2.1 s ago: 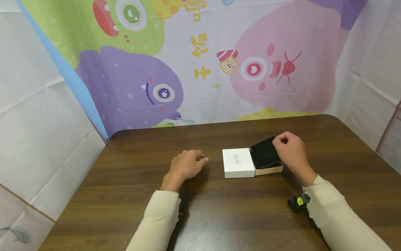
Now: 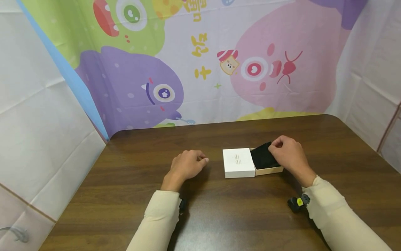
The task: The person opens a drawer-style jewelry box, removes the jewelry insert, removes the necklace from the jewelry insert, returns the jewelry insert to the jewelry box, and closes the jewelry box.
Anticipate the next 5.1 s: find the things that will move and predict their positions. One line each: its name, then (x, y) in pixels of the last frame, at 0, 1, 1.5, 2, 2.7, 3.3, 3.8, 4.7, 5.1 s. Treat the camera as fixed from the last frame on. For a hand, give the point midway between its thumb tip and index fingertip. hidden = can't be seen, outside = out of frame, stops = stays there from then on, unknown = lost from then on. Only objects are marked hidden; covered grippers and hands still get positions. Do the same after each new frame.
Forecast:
left hand: (206, 157) (205, 157) (206, 158) (209, 158) (217, 161) (221, 164) (223, 165) stops

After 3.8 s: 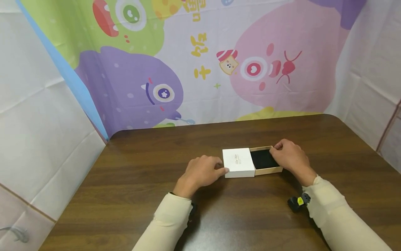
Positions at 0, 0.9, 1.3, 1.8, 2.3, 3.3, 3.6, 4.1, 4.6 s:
tan jewelry box drawer: (266, 162) (266, 162) (266, 162) (266, 162) (265, 162) (262, 162) (261, 163) (259, 163) (258, 163)
right hand: (267, 148) (268, 149) (268, 151) (268, 152) (267, 152) (263, 150) (262, 151) (259, 153) (257, 152)

